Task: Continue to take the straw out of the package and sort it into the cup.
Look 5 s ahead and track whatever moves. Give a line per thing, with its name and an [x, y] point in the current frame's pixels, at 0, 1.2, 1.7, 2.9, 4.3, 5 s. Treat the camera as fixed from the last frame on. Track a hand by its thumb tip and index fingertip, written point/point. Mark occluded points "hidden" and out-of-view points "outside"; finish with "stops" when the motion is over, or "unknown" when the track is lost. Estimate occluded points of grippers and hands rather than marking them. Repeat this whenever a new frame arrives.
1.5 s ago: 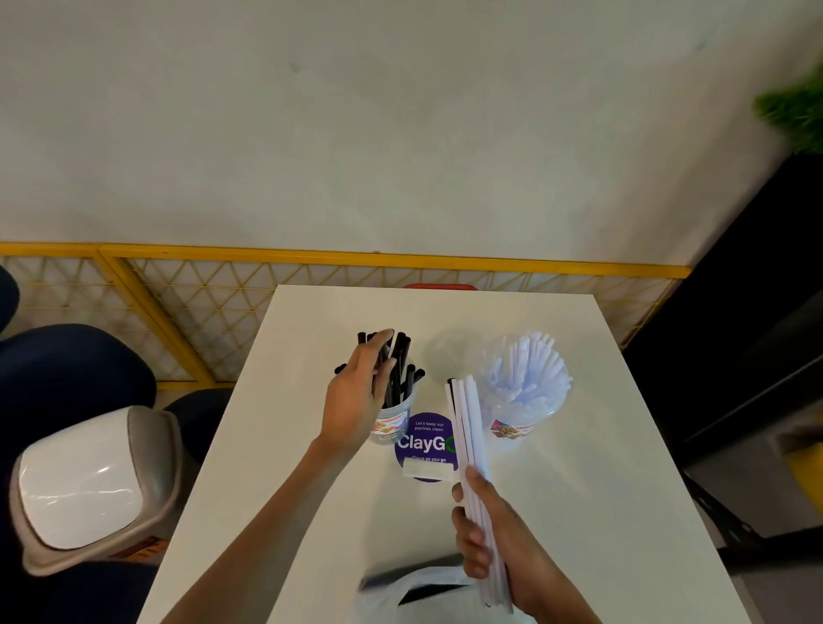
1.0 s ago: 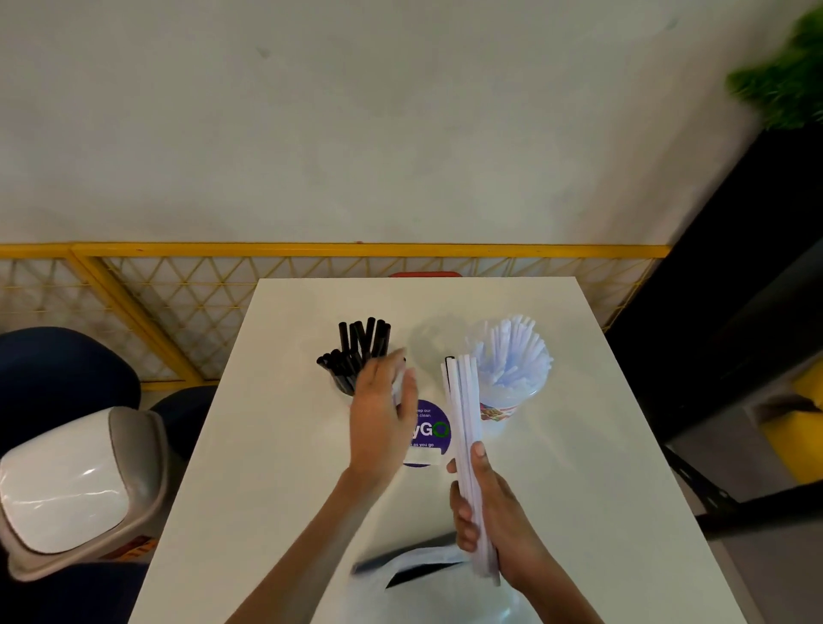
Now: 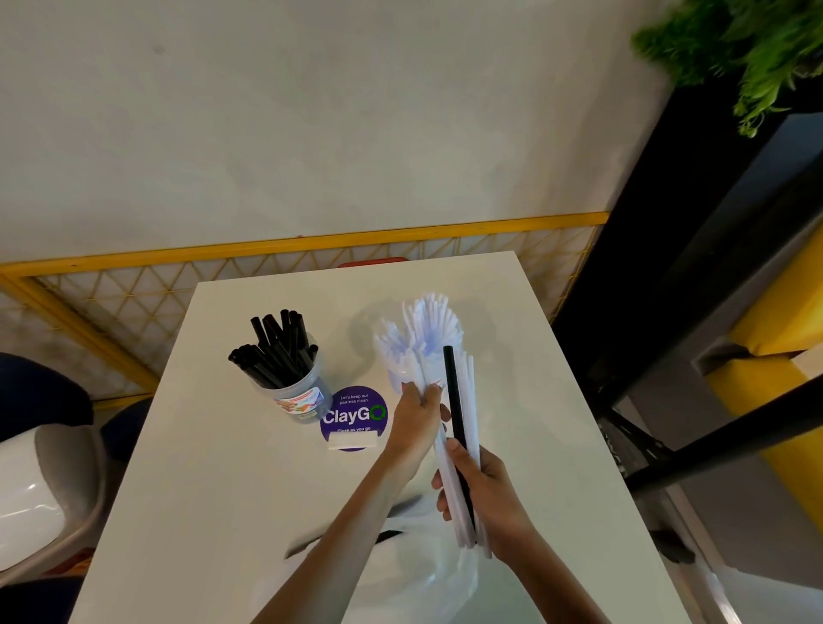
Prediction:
bunch of white wrapped straws: [437, 435] [420, 300] [406, 318] hidden hidden hidden
single black straw: [459, 437] [492, 423] [487, 426] [487, 426] [207, 301] hidden
bunch of white wrapped straws: [473, 450] [505, 430] [499, 433] [500, 432] [370, 461] [359, 451]
left hand: [433, 384]/[439, 391] [426, 287]/[417, 290] [421, 302]/[402, 279] [448, 326]/[424, 323] [174, 254]/[133, 218] [290, 333]/[299, 322]
right hand: [446, 439]/[435, 461] [481, 416]/[466, 423] [476, 420]/[461, 427] [477, 420]/[460, 426] [345, 454]/[325, 454] [334, 445]/[318, 447]

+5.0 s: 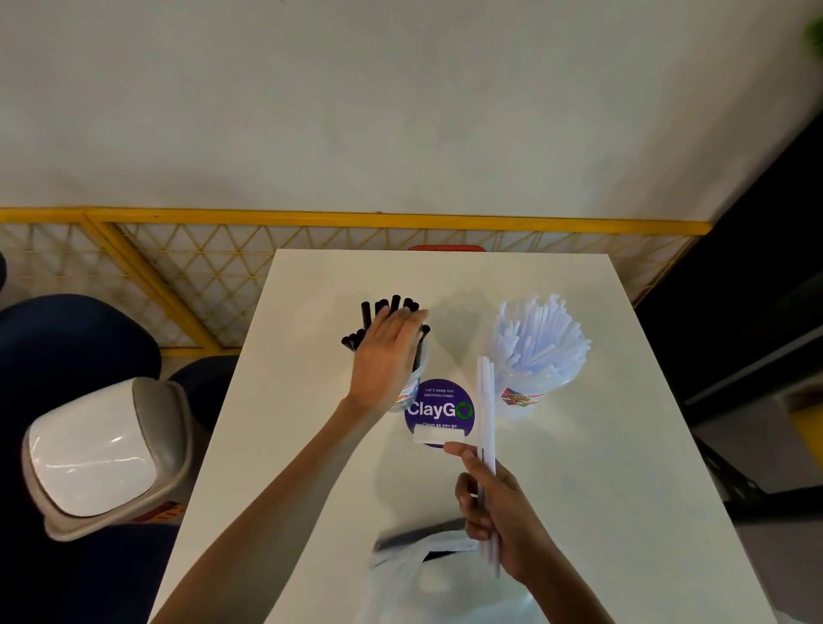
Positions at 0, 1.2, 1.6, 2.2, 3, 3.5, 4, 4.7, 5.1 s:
bunch of white wrapped straws: [489, 463] [528, 465] [528, 299] [556, 307] hidden hidden hidden hidden hidden
small bunch of black straws: [435, 542] [435, 542] [435, 542] [435, 542] [435, 542] [435, 542] [435, 542] [435, 542] [449, 526]
translucent plastic wrapper: [447, 584] [447, 584] [447, 584] [447, 584] [447, 584] [447, 584] [447, 584] [447, 584] [455, 561]
left hand: [418, 325]/[422, 313] [536, 400]/[540, 407] [512, 233]/[534, 249] [568, 287]/[564, 293] [578, 317]/[571, 296] [581, 341]/[550, 308] [580, 349]/[535, 322] [541, 522]/[546, 544] [455, 546]/[455, 508]
right hand: [461, 452]/[442, 451] [501, 472]/[514, 501] [537, 468]/[526, 472] [582, 458]/[565, 460] [572, 459]/[557, 461] [571, 458]/[555, 458] [578, 461]/[563, 460] [539, 583]/[530, 573] [550, 564]/[543, 511]

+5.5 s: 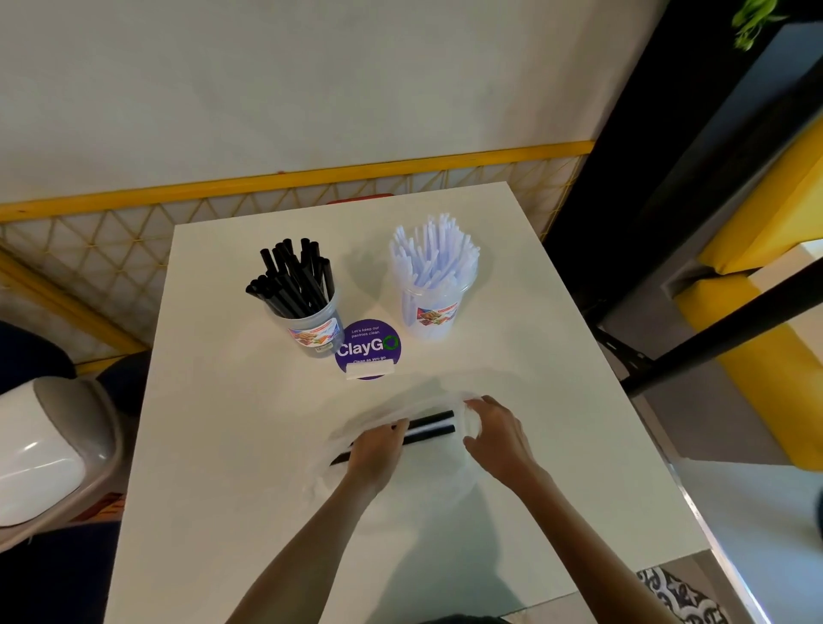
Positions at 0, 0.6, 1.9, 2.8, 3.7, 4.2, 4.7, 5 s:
small bunch of black straws: [395, 437] [406, 426] [410, 405] [422, 319] [392, 319] [261, 206] [233, 212] [277, 262]
few white wrapped straws: [411, 431] [414, 438] [405, 399] [415, 322] [399, 319] [394, 337] [402, 327] [391, 325]
translucent plastic wrapper: [404, 463] [410, 456] [421, 460] [409, 472] stops
left hand: [398, 436]/[402, 419] [410, 425]/[409, 418] [445, 389]/[421, 407] [423, 288]/[419, 312] [360, 249]/[361, 263] [192, 148]/[194, 148] [185, 171]/[185, 167] [256, 227]/[252, 217]
right hand: [473, 437]/[459, 397] [475, 423]/[464, 381] [475, 405]/[458, 393] [417, 361]/[427, 381] [413, 370]/[425, 390] [407, 377]/[397, 389] [410, 366]/[401, 384] [399, 366]/[392, 385]

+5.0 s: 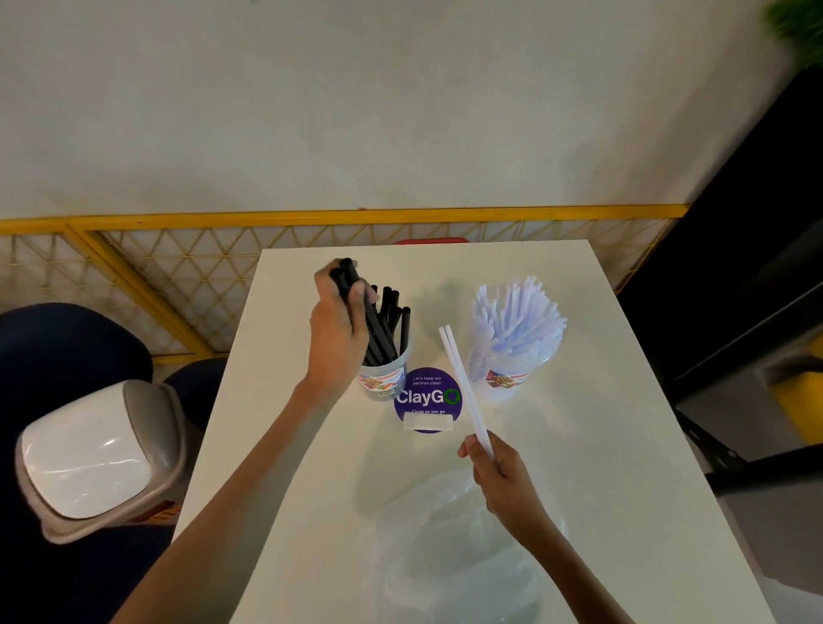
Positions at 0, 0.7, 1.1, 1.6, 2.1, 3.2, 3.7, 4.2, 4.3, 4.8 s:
few white wrapped straws: [467, 392] [468, 390] [472, 385] [493, 370] [493, 241] [523, 285] hidden hidden hidden hidden
left hand: [353, 282]/[350, 269] [405, 315]/[388, 301] [420, 317]/[390, 292] [511, 339]/[510, 338] [479, 202]/[504, 215] [533, 266]/[534, 277] [537, 278]/[539, 261] [546, 280]/[518, 258] [572, 275]/[552, 236] [554, 332]/[533, 305]
right hand: [470, 438]/[462, 458] [466, 438]/[459, 453] [468, 428]/[459, 446] [488, 413]/[491, 449] [527, 416]/[515, 414] [538, 385]/[586, 340] [513, 342]/[537, 299] [494, 336]/[524, 281] [496, 337]/[519, 285] [506, 332]/[525, 286]

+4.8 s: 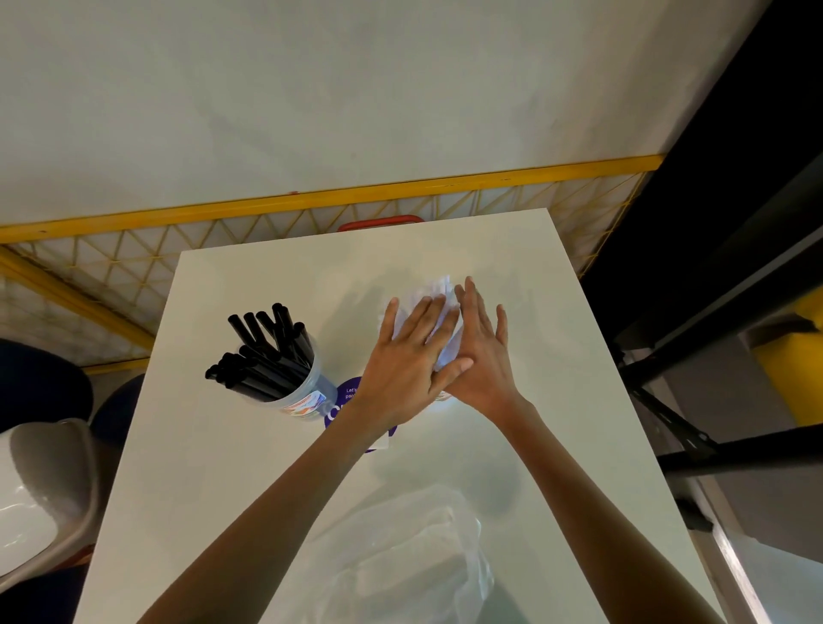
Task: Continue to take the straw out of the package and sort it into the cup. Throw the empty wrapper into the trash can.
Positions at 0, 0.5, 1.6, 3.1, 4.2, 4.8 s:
translucent plastic wrapper: [399, 566] [399, 566] [399, 566] [399, 566] [410, 546] [386, 565]
left hand: [467, 350]/[453, 312] [455, 316]/[437, 282] [481, 336]/[447, 270] [284, 351]/[273, 307] [334, 612]/[312, 508] [345, 590]/[350, 578]
right hand: [414, 353]/[446, 288] [403, 344]/[426, 294] [416, 339]/[454, 270] [256, 363]/[278, 308] [446, 543]/[476, 511] outside/[350, 575]

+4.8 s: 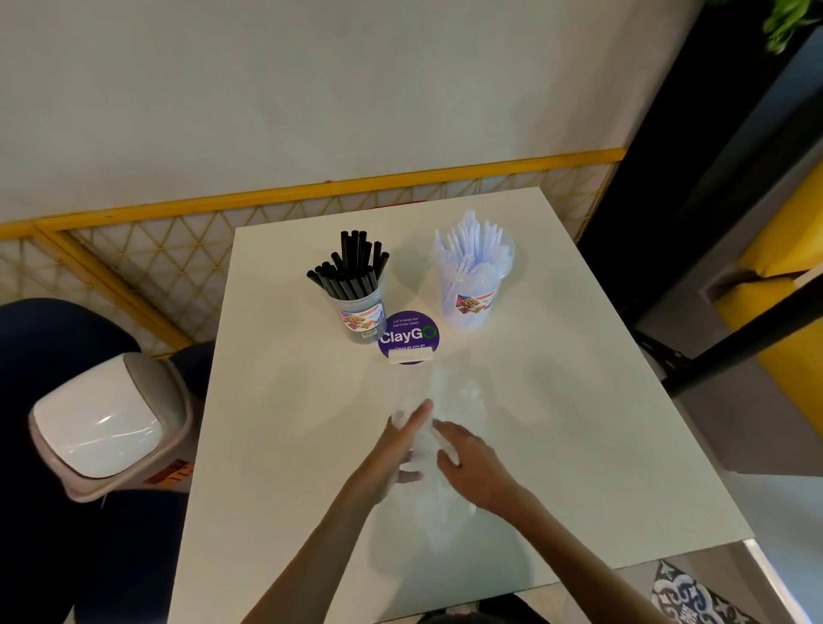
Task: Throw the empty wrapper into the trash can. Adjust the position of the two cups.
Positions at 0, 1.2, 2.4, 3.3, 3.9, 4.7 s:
translucent plastic wrapper: [437, 453] [483, 420] [392, 402] [182, 423] [170, 430] hidden
white swing lid of trash can: [95, 418] [95, 418] [95, 418] [95, 418] [85, 395] [106, 420]
left hand: [436, 401]/[427, 420] [528, 445]/[496, 430] [392, 395]/[389, 375] [132, 428]/[126, 413] [129, 428]/[116, 415] [364, 376]/[374, 368]

